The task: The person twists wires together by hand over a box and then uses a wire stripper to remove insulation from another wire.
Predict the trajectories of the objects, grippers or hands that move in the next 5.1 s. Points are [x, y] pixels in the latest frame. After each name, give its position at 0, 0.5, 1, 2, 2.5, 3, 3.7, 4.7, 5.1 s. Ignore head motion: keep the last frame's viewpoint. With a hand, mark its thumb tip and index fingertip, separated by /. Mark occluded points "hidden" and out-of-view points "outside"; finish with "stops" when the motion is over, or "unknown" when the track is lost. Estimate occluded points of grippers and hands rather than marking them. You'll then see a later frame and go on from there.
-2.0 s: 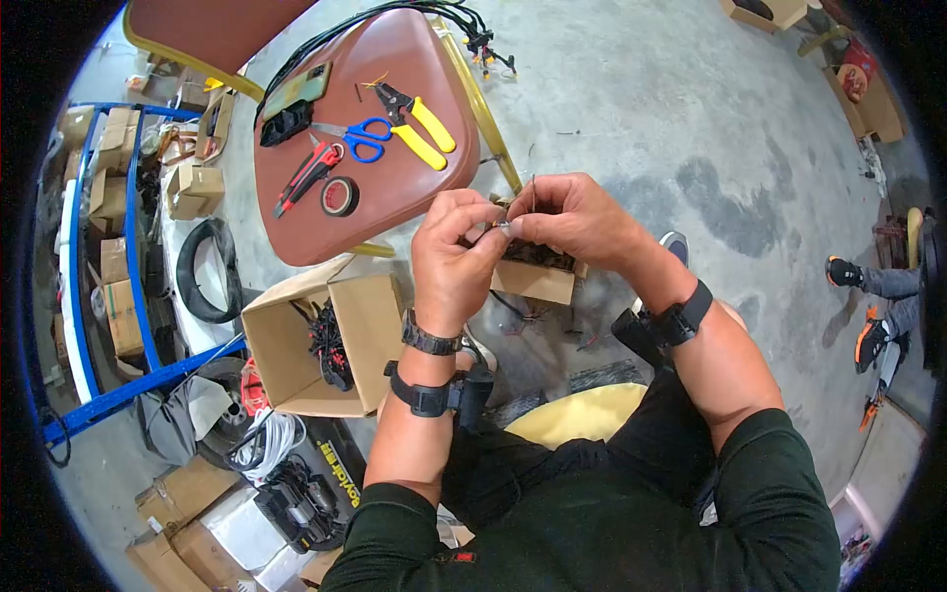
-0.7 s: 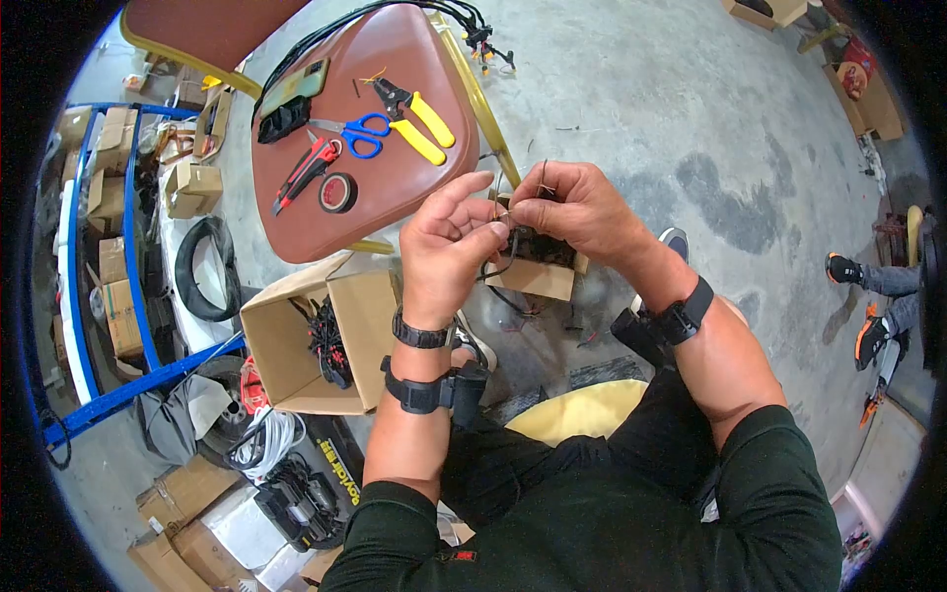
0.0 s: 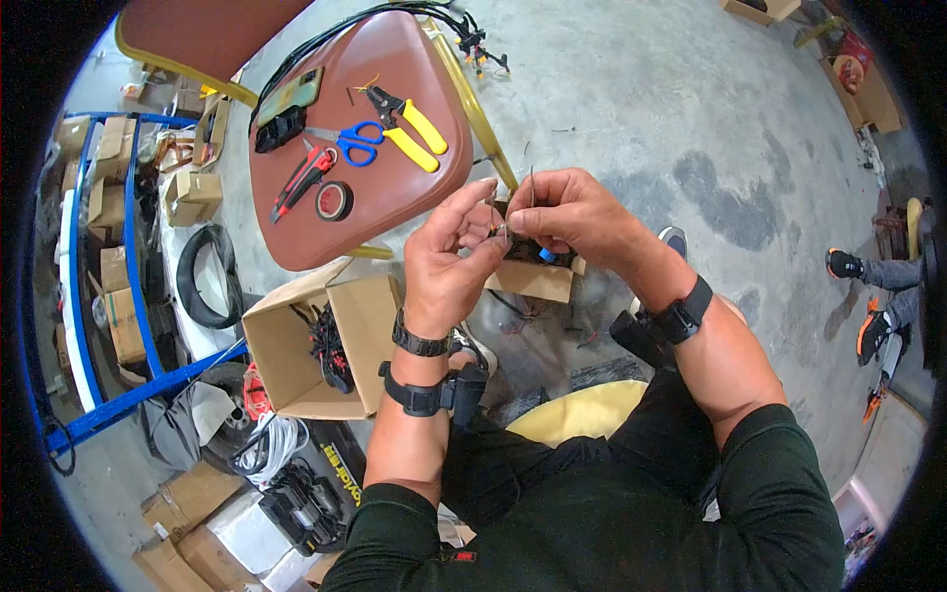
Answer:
black wire harness with blue connector: [524, 237] [519, 234] [506, 241] [501, 249] [500, 257] [504, 243] [504, 243] [506, 250] [499, 250]
left hand: [505, 243]/[487, 183] [494, 232]/[470, 186] [485, 229]/[471, 190] [475, 226]/[470, 205] [483, 230]/[462, 191] [487, 229]/[462, 186] [484, 233]/[476, 193] [471, 238]/[465, 201] [468, 236]/[465, 203]
right hand: [511, 218]/[515, 222] [508, 219]/[514, 225] [503, 233]/[505, 233] [499, 242]/[500, 238] [499, 228]/[498, 230] [508, 212]/[507, 217] [504, 224]/[503, 220] [509, 225]/[509, 219] [504, 234]/[495, 218]

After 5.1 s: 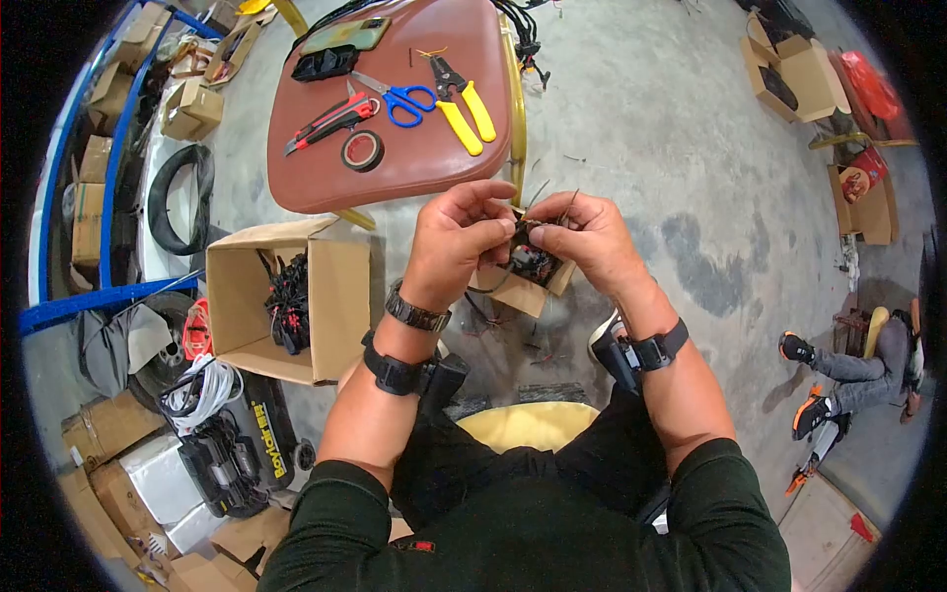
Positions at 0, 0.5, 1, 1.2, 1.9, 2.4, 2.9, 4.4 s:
left hand: [508, 224]/[510, 193] [515, 227]/[524, 202] [513, 225]/[524, 199] [510, 232]/[523, 205] [508, 231]/[519, 210] [511, 231]/[527, 204] [517, 227]/[524, 211] [520, 235]/[515, 231]
right hand: [537, 233]/[530, 217] [537, 227]/[537, 221] [533, 239]/[531, 233] [530, 240]/[529, 236] [533, 242]/[531, 235] [546, 239]/[537, 237] [548, 229]/[547, 229] [534, 238]/[534, 231]

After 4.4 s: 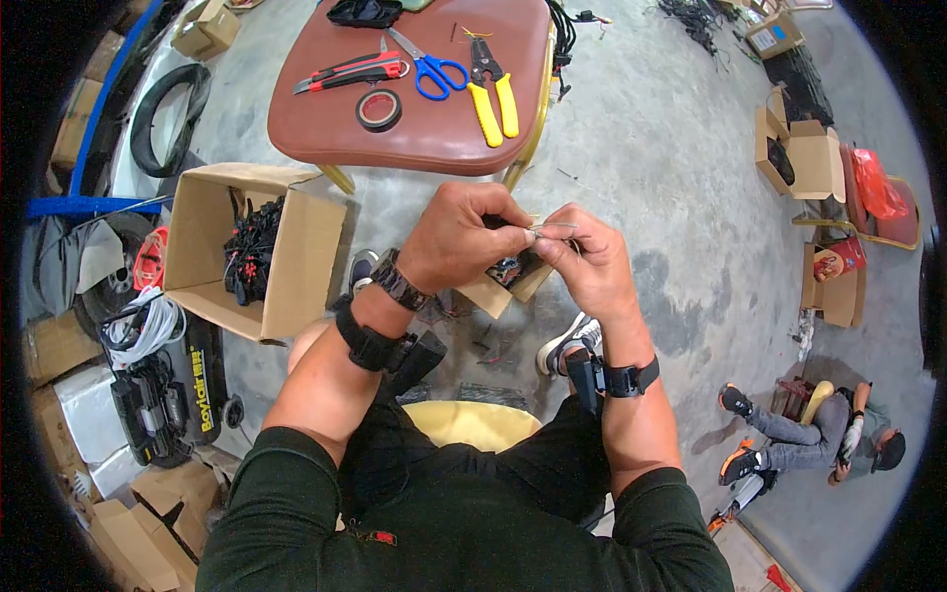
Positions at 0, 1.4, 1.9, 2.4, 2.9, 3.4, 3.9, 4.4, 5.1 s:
black wire harness with blue connector: [527, 246] [530, 254] [515, 264] [497, 282] [501, 303] [537, 271] [528, 244] [546, 234] [550, 259]
left hand: [526, 238]/[521, 232] [530, 243]/[531, 238] [518, 251]/[515, 249] [497, 261]/[495, 265] [492, 287]/[504, 267] [498, 243]/[499, 220] [529, 248]/[534, 212] [526, 242]/[532, 237] [532, 273]/[537, 267]
right hand: [537, 244]/[539, 238] [543, 245]/[544, 234] [527, 258]/[527, 249] [504, 269]/[505, 262] [522, 295]/[520, 278] [561, 260]/[558, 247] [546, 279]/[534, 221] [578, 244]/[576, 207] [587, 240]/[570, 222]

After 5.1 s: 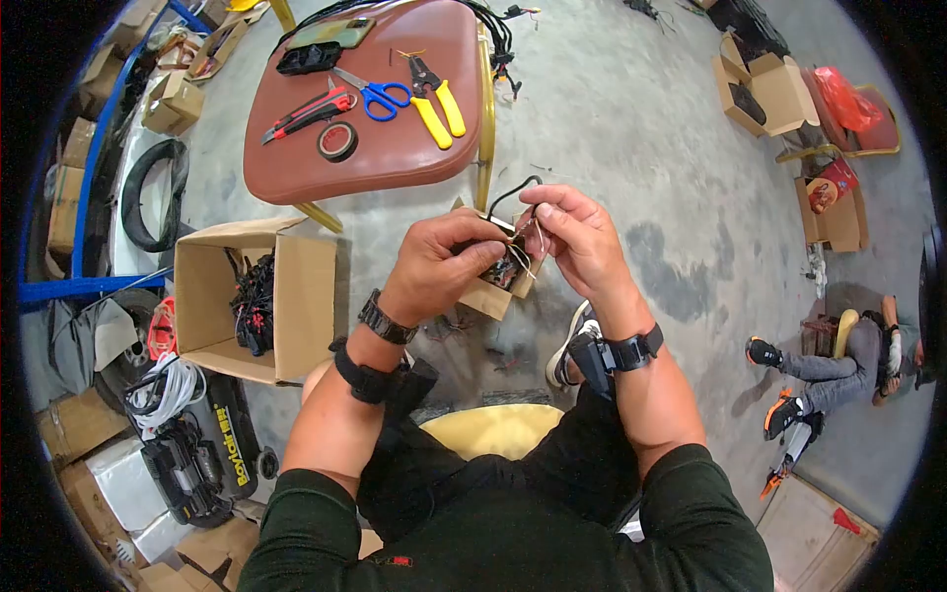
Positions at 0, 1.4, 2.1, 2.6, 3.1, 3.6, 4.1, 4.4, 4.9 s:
black wire harness with blue connector: [513, 234] [486, 251] [474, 270] [491, 267] stops
left hand: [498, 250]/[503, 244] [471, 238]/[473, 231] [455, 248]/[458, 243] [455, 247]/[461, 241] [446, 244]/[458, 239] [449, 245]/[462, 242] [450, 246]/[462, 246] [453, 248]/[463, 245] [466, 271]/[472, 262]
right hand: [544, 207]/[525, 196] [507, 230]/[509, 212] [510, 235]/[503, 228] [530, 221]/[518, 222] [539, 223]/[526, 225] [542, 223]/[532, 223] [547, 214]/[537, 215] stops

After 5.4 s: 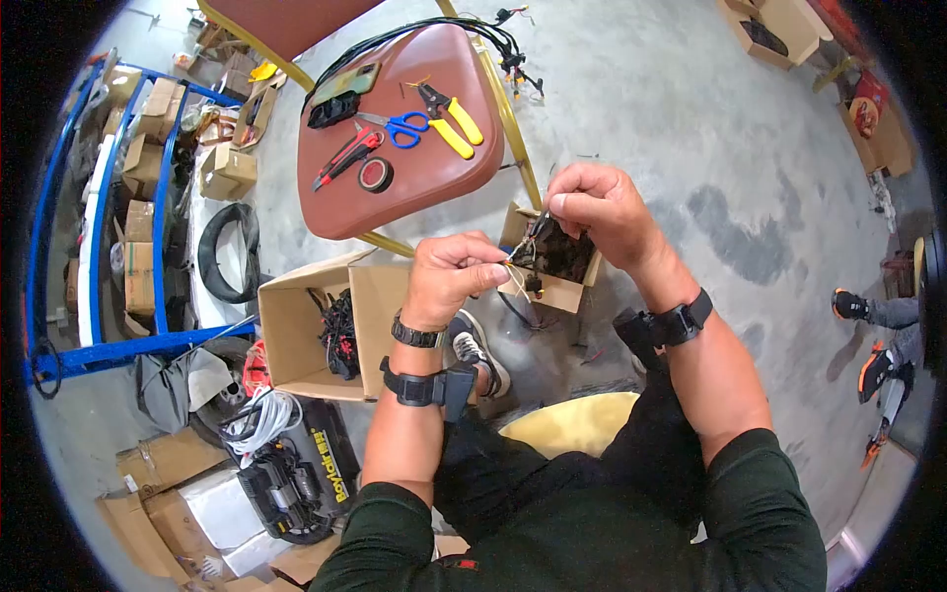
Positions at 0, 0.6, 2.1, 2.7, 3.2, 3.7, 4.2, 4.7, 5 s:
black wire harness with blue connector: [524, 252] [525, 253] [533, 245] [540, 238] [535, 230] [531, 225] [534, 228] [536, 265] [529, 283]
left hand: [507, 275]/[503, 263] [507, 273]/[505, 263] [517, 266]/[515, 250] [523, 257]/[522, 243] [516, 244]/[514, 233] [515, 236]/[514, 228] [519, 239]/[519, 230] [518, 275]/[515, 263] [511, 296]/[507, 284]
right hand: [556, 201]/[551, 205] [562, 199]/[553, 203] [558, 233]/[544, 225] [569, 226]/[551, 217] [561, 231]/[550, 217] [557, 225]/[553, 213] [561, 214]/[554, 211] [556, 242]/[547, 242] [552, 254]/[537, 255]

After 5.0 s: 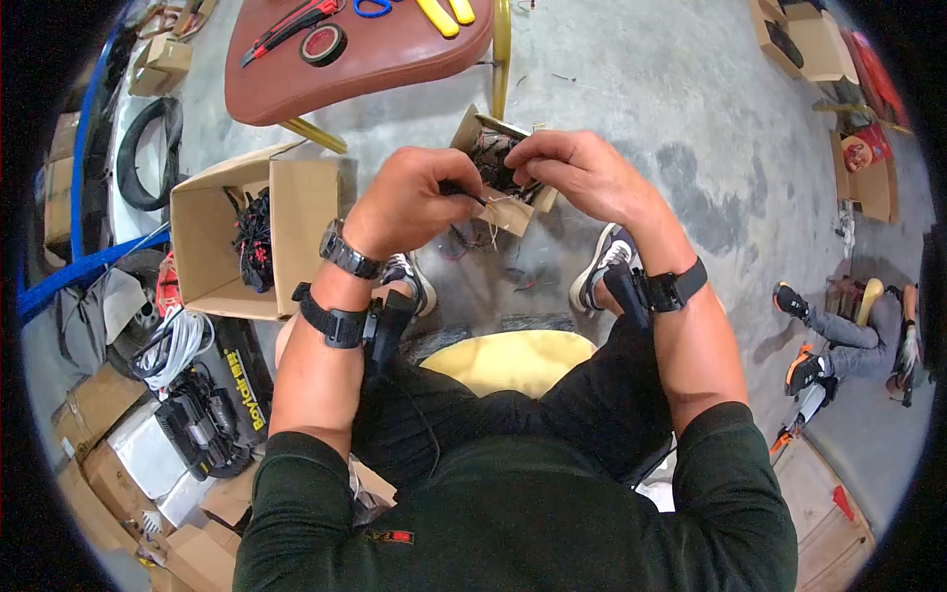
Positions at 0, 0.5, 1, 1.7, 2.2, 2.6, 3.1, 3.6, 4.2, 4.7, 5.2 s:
black wire harness with blue connector: [500, 198] [482, 185] [486, 180] [485, 200] [488, 191] [490, 166] [490, 160] [491, 153] [491, 159] [491, 150] [498, 145]
left hand: [476, 211]/[473, 196] [455, 188]/[450, 176] [463, 186]/[458, 174] [481, 207]/[474, 194] [484, 193]/[480, 182] [490, 158]/[489, 157] [475, 150]/[475, 142] [478, 143]/[479, 133] [478, 136]/[483, 122] [480, 139]/[486, 123] [496, 148]/[496, 131]
right hand: [536, 169]/[515, 166] [518, 189]/[506, 165] [520, 180]/[508, 165] [507, 202]/[494, 192] [507, 189]/[508, 176] [515, 155]/[521, 144] [534, 148]/[514, 142] [508, 149]/[508, 142] [508, 131]/[503, 142] [507, 127]/[499, 146] [516, 123]/[536, 127]

